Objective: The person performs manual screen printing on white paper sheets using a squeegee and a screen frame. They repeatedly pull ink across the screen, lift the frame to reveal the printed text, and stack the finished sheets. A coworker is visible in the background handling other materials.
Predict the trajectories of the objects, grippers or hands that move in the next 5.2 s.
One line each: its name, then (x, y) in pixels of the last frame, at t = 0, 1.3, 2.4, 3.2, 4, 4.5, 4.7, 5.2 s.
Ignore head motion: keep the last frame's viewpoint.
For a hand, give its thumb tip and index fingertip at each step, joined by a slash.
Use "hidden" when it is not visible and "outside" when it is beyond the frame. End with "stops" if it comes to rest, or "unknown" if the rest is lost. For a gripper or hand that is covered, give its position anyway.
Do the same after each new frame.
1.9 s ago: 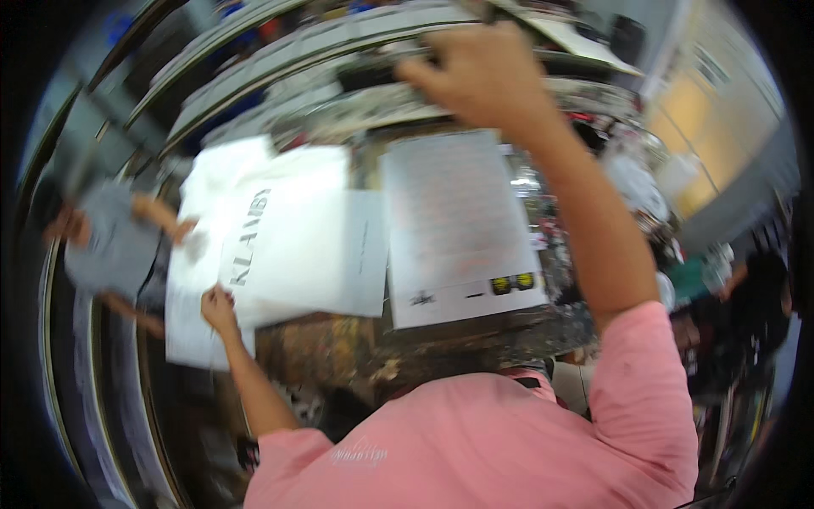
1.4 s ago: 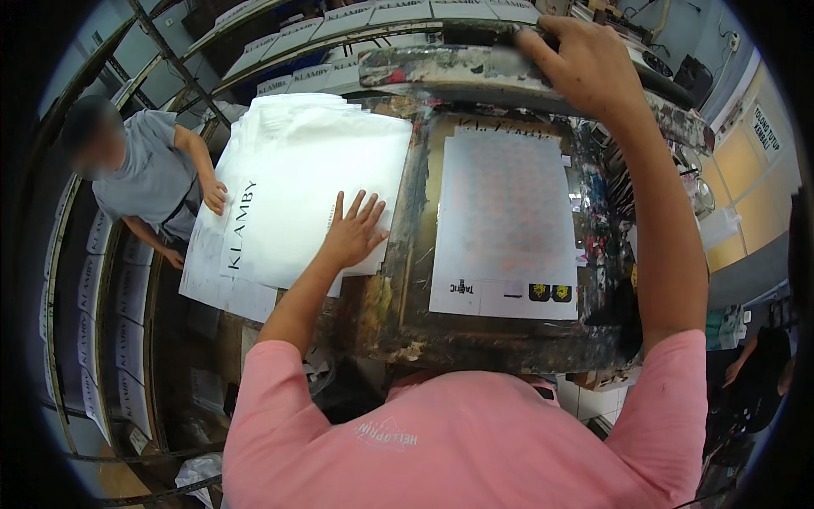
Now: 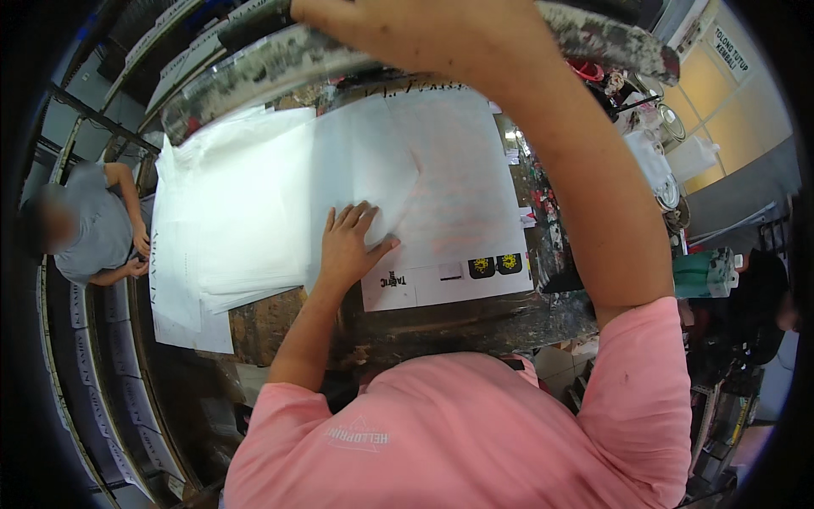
wooden screen printing frame: (407, 57) (369, 60) (434, 177) (440, 168) (483, 5) (496, 22) (500, 34) (485, 43)
ink-stained squeegee: (343, 10) hidden (449, 200) (456, 202) outside outside outside outside
white paper sheet: (350, 185) (434, 181) hidden hidden (436, 184) (401, 191) (349, 193) (254, 206)
left hand: (386, 233)/(375, 214) (459, 259)/(455, 198) (378, 321)/(330, 275) (372, 311)/(320, 267) (352, 114)/(356, 104) (298, 129)/(299, 128) (283, 161)/(283, 160) (276, 221)/(275, 223)
right hand: outside outside (429, 222)/(422, 190) (417, 217)/(433, 197) outside (317, 10)/outside (319, 36)/(371, 21) (321, 41)/(377, 25)

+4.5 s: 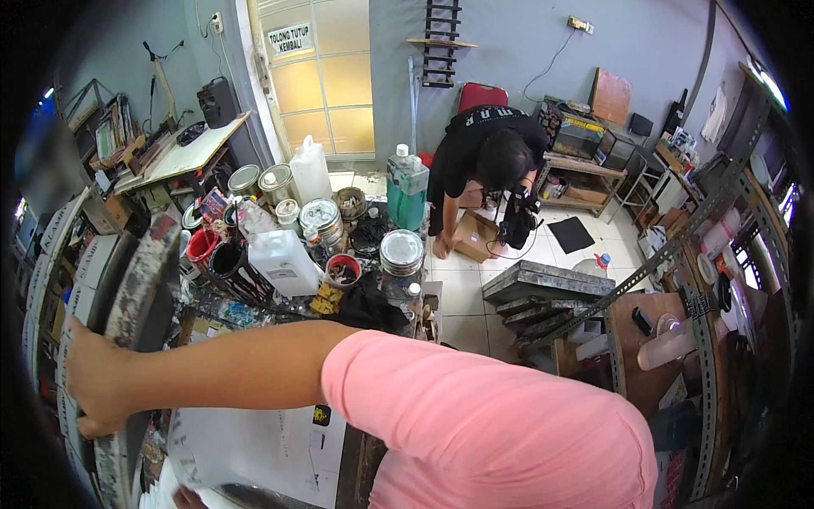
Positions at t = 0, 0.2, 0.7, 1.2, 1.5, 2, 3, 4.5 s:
wooden screen printing frame: (140, 318) (148, 323) (148, 345) (121, 430) (112, 422) (119, 419) hidden (244, 407)
ink-stained squeegee: (102, 312) (113, 323) (119, 334) (93, 382) (85, 376) (87, 372) hidden (173, 370)
white paper sheet: (242, 448) (230, 483) outside outside stops
white paper sheet: hidden hidden hidden hidden outside outside (194, 441) hidden
left hand: (180, 478)/(180, 476) (201, 504)/(201, 503) outside (309, 503)/(305, 505) outside (234, 504)/(230, 496) (310, 402)/(291, 386) (353, 506)/outside
right hand: (97, 423)/(98, 383) (114, 436)/(115, 398) (118, 442)/(118, 401) (91, 408)/(89, 372) (78, 393)/(76, 349) (89, 399)/(80, 366) unknown

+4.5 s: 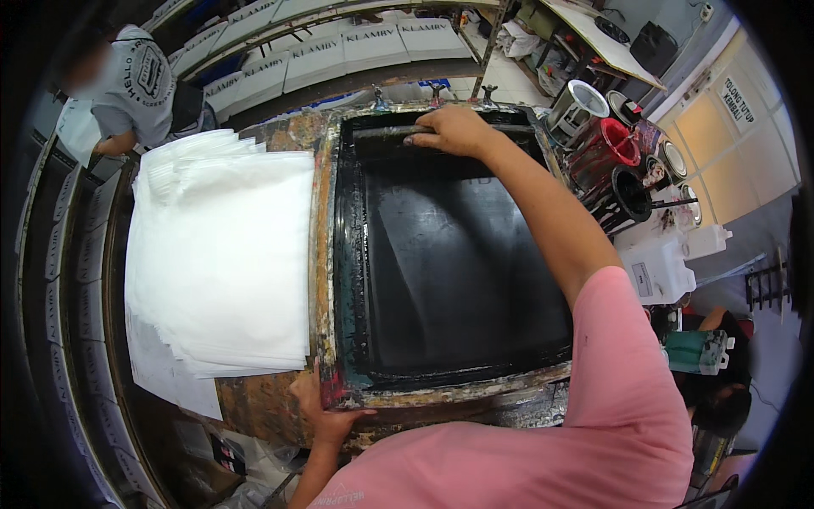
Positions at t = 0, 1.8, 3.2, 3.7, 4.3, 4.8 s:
wooden screen printing frame: (452, 248) (360, 245) (489, 212) (447, 228) (457, 272) (450, 251)
ink-stained squeegee: (445, 134) hidden (538, 79) (514, 223) (492, 302) (467, 323)
white paper sheet: hidden (402, 276) (176, 415) stops
white paper sheet: hidden hidden (357, 288) (448, 263) hidden hidden
left hand: (382, 414)/(317, 359) (275, 200)/(276, 204) (414, 321)/(406, 286) (487, 326)/(494, 298) (347, 385)/(293, 322) (377, 401)/(329, 357)
right hand: (408, 143)/(423, 135) (532, 102)/(577, 48) (558, 39)/(602, 88) (545, 50)/(583, 95) (467, 368)/(488, 326) (449, 348)/(443, 314)

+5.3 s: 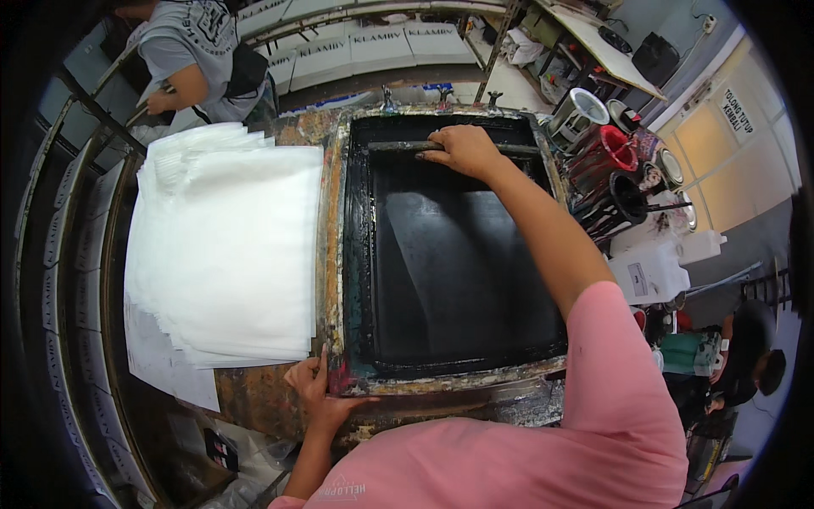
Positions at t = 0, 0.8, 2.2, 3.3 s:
wooden screen printing frame: (452, 248) (483, 253) (529, 264) (500, 261)
ink-stained squeegee: (452, 150) (515, 255) (517, 149) (409, 288)
left hand: (380, 400)/(324, 345) (306, 338)/(243, 292) (175, 301)/(113, 285) (417, 377)/(407, 346)
right hand: (422, 158)/(438, 149) (472, 310)/(515, 276) (449, 206)/(521, 167) (658, 317)/(658, 317)

